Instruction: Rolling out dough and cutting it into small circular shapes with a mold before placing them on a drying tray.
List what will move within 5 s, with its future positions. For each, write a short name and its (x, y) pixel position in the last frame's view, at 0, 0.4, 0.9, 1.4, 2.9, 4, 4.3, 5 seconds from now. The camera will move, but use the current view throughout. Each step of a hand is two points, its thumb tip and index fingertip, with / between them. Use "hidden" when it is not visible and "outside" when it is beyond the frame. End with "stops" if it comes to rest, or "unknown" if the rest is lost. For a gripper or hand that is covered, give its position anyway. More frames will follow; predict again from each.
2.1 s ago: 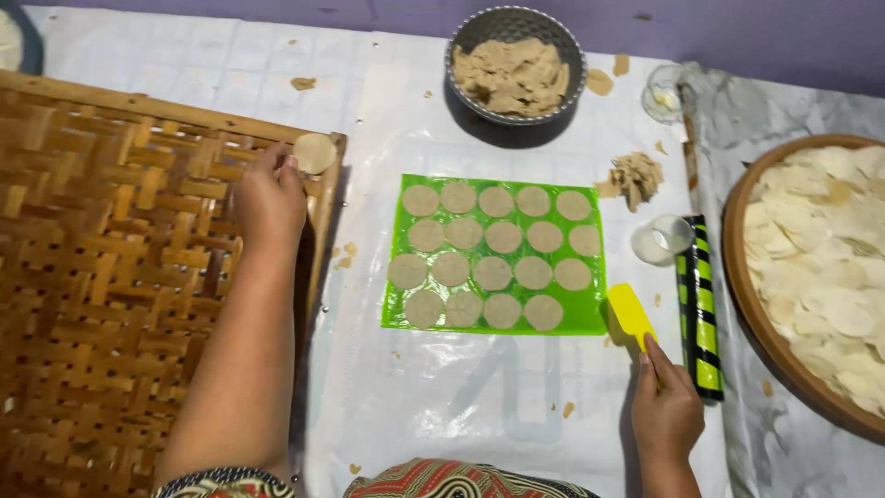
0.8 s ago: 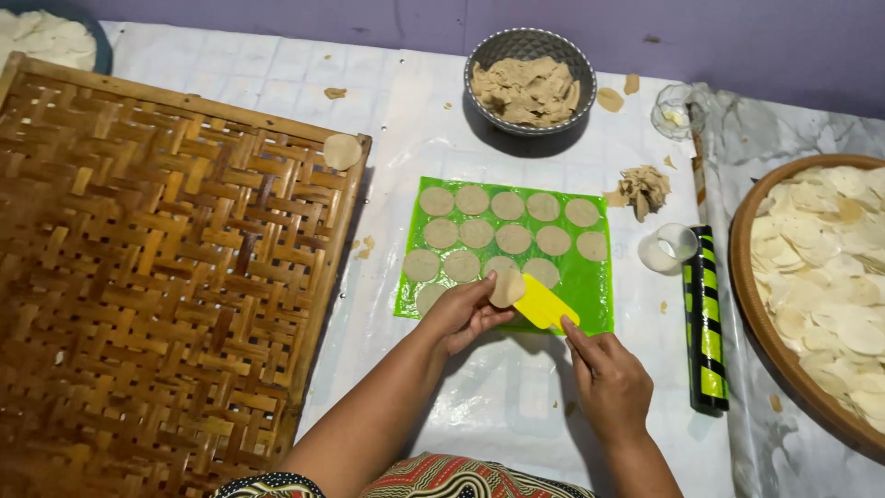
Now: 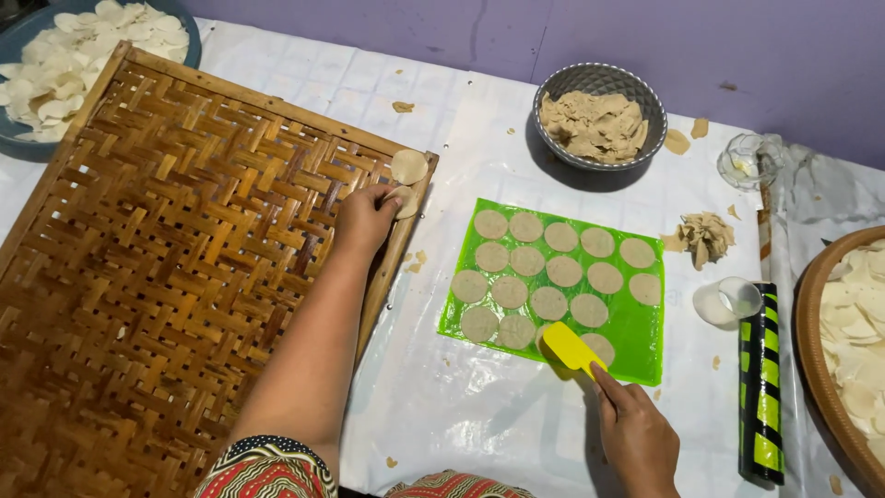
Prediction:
yellow spatula: (581, 357) (593, 357) (666, 349) (673, 330) (582, 346) (652, 291) (652, 277) (522, 316)
round dough disc: (402, 202) (392, 192) (382, 200) stops
round dough disc: (646, 289) (646, 289) (646, 289) (646, 294) (385, 181) (366, 171) stops
round dough disc: (637, 253) (637, 253) (637, 253) (637, 253) (637, 253) (637, 253) (630, 246) (433, 259)
left hand: (395, 204)/(395, 196) (384, 195)/(381, 184) (423, 216)/(409, 195) (498, 292)/(498, 272) (369, 169)/(368, 166) (377, 183)/(386, 171) (461, 242)/(472, 234) (431, 255)/(432, 251)
right hand: (601, 396)/(598, 372) (612, 397)/(610, 372) (675, 381)/(673, 363) (677, 361)/(677, 343) (604, 386)/(600, 361) (660, 323)/(657, 304) (661, 315)/(663, 293) (550, 354)/(539, 328)

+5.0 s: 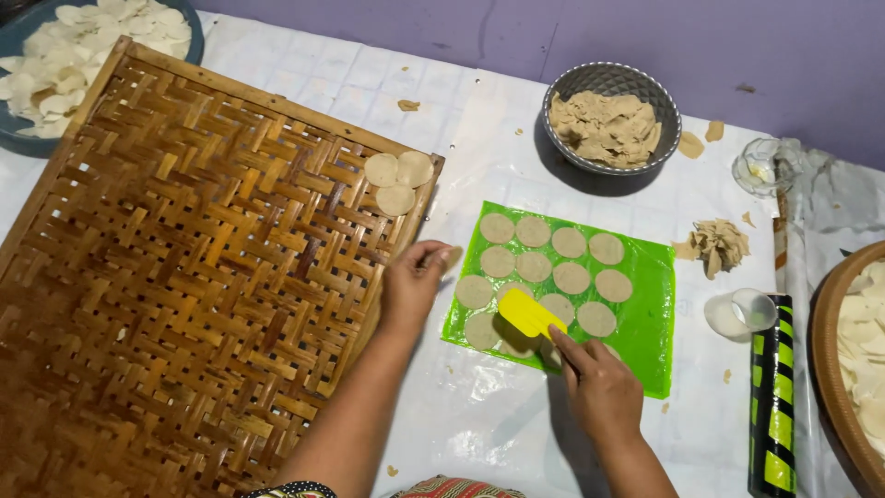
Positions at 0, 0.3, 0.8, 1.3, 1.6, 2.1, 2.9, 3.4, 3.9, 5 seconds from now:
yellow spatula: (538, 320) (549, 324) (588, 338) (648, 330) (650, 325) (586, 324) (553, 338) (613, 338) (643, 360) (584, 351)
round dough disc: (448, 259) (372, 217) (359, 191) stops
round dough disc: (614, 285) (614, 285) (614, 285) (614, 285) (614, 285) (546, 298) (382, 237) (373, 226) stops
round dough disc: (596, 320) (596, 320) (596, 320) (596, 320) (596, 320) (596, 320) (596, 320) (596, 320) (596, 320) (540, 323)
left hand: (446, 256)/(447, 251) (361, 210)/(366, 203) (344, 182)/(347, 175) (397, 208)/(399, 187) (450, 250)/(455, 231) (510, 274)/(538, 302) (372, 233)/(373, 226) (367, 222)/(350, 196) (411, 245)/(402, 226) (526, 304)/(542, 315)
right hand: (565, 359)/(555, 332) (579, 366)/(567, 336) (611, 379)/(606, 353) (665, 366)/(656, 344) (664, 367)/(657, 341) (614, 366)/(603, 336) (582, 382)/(570, 351) (636, 386)/(633, 360) (664, 400)/(662, 380) (613, 398)/(601, 366)

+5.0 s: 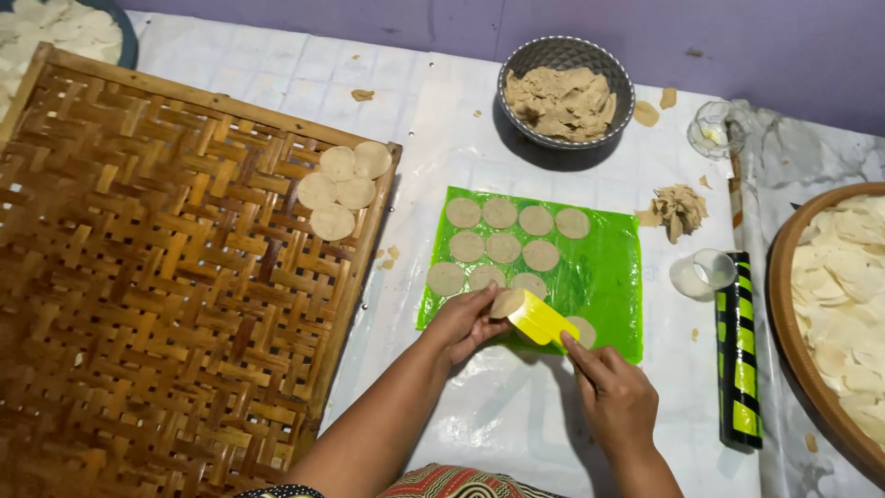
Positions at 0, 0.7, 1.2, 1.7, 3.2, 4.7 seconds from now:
yellow spatula: (549, 324) (540, 327) (576, 304) (604, 276) (488, 294) (573, 292)
round dough disc: (507, 303) (306, 233) (292, 215) (282, 222) stops
round dough disc: (573, 223) (573, 223) (573, 223) (573, 223) (424, 266) (293, 165)
left hand: (491, 286)/(508, 295) (299, 227)/(299, 221) (276, 204)/(278, 205) (298, 211)/(285, 192) (423, 261)/(424, 256) (344, 203)/(336, 183)
right hand: (579, 366)/(565, 337) (569, 366)/(561, 340) (596, 350)/(595, 345) (618, 299)/(607, 282) (501, 319)/(501, 294) (575, 315)/(577, 300)

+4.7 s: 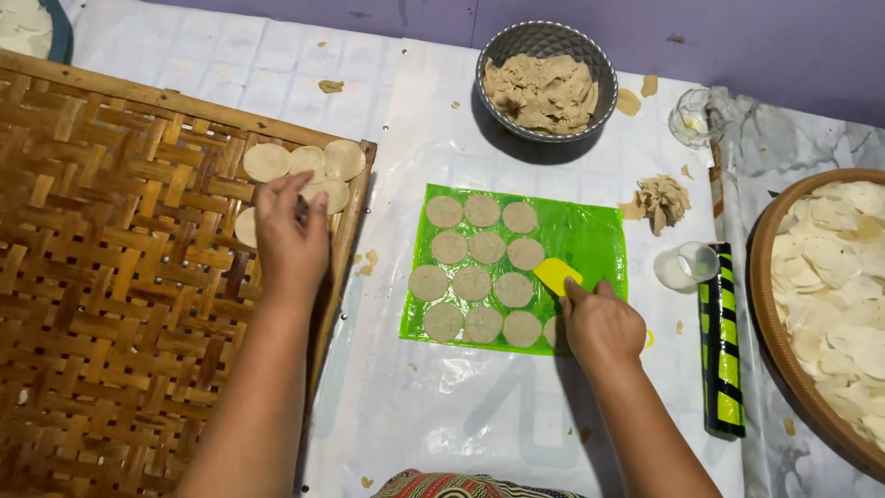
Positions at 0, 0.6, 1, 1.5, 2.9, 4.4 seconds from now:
yellow spatula: (563, 279) (518, 278) (485, 298) (508, 299) (551, 233) (535, 276)
round dough disc: (526, 253) (484, 265) (448, 285) (260, 192) (243, 197) (243, 197)
round dough disc: (520, 217) (520, 217) (520, 217) (520, 217) (523, 216) (226, 160)
left hand: (322, 198)/(312, 176) (438, 260)/(464, 274) (438, 277)/(439, 273) (241, 188)/(242, 179) (416, 262)/(420, 243) (208, 154)/(211, 151)
right hand: (566, 303)/(567, 287) (529, 308)/(528, 281) (499, 329)/(496, 300) (518, 331)/(522, 305) (553, 257)/(557, 238) (543, 306)/(547, 283)

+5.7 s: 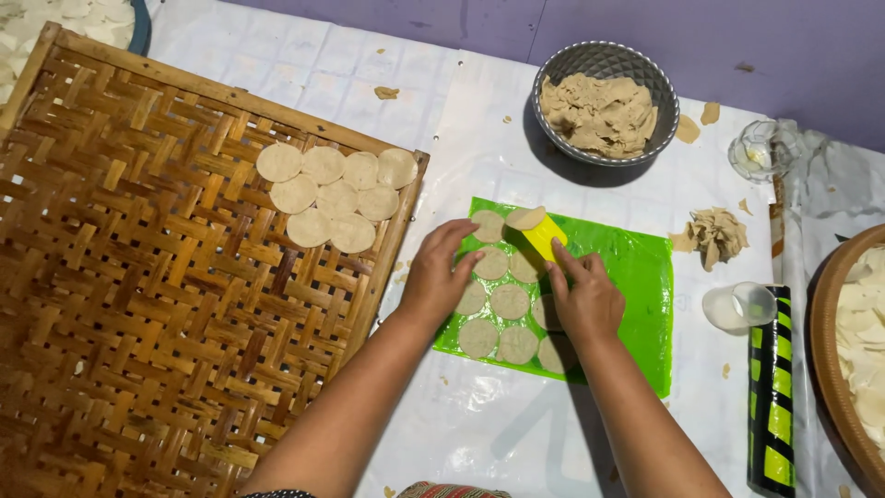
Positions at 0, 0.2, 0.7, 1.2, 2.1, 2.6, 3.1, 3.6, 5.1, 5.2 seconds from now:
yellow spatula: (548, 241) (528, 252) (502, 266) (542, 291) (641, 354) (645, 403) (641, 386) (640, 381) (601, 344) (598, 339)
round dough disc: (526, 219) (506, 232) (440, 228) (313, 138) (286, 141) stops
round dough disc: (557, 353) (557, 353) (557, 353) (557, 353) (557, 353) (557, 353) (625, 371) (474, 307) (266, 236) (266, 236)
left hand: (480, 257)/(477, 227) (506, 261)/(502, 224) (425, 225)/(429, 217) (293, 126)/(295, 122) (242, 112)/(231, 98) (453, 265)/(460, 236) (591, 364)/(592, 357) (450, 306)/(452, 298) (482, 291)/(481, 264) (542, 339)/(542, 307)
right hand: (551, 268)/(554, 246) (535, 284)/(535, 258) (515, 300)/(513, 276) (553, 326)/(558, 301) (647, 385)/(657, 365) (658, 438)/(661, 413) (656, 424)/(651, 402) (651, 412)/(653, 391) (611, 372)/(608, 355) (607, 368)/(606, 349)

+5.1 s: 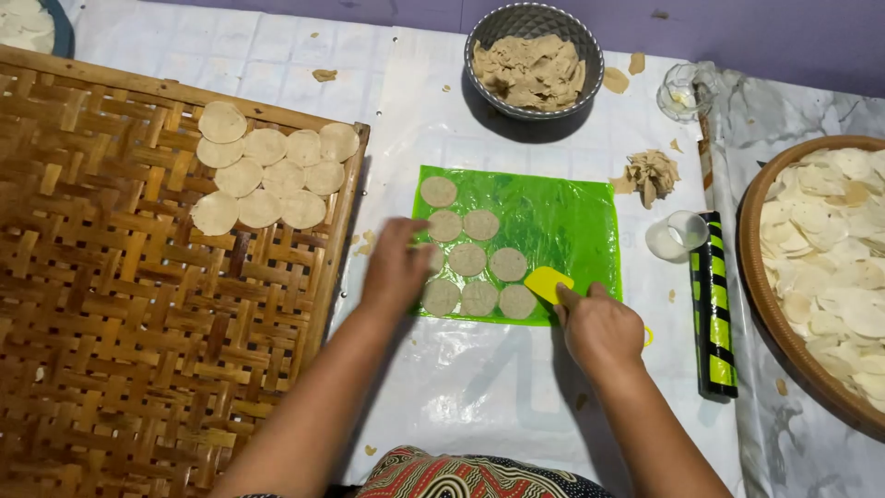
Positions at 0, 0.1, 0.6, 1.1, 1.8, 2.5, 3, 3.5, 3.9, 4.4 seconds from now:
yellow spatula: (552, 286) (550, 282) (558, 270) (567, 283) (576, 296) (552, 323) (546, 310) (571, 298) (587, 298) (582, 298)
round dough disc: (509, 264) (509, 264) (468, 239) (178, 177) stops
round dough disc: (517, 302) (517, 302) (517, 302) (517, 302) (517, 302) (517, 302) (516, 300) (449, 275) (221, 224) (197, 140)
left hand: (433, 249)/(429, 224) (496, 288)/(492, 258) (466, 240)/(463, 236) (171, 172)/(169, 164) (171, 169)/(160, 155) (517, 337)/(505, 299) (521, 319)/(508, 302) (443, 274)/(445, 268) (204, 224)/(204, 211) (177, 140)/(178, 129)
right hand: (563, 310)/(560, 295) (560, 307)/(558, 291) (567, 294)/(567, 278) (576, 303)/(581, 291) (584, 319)/(589, 304) (566, 350)/(568, 330) (560, 336)/(556, 320) (580, 327)/(585, 306) stops

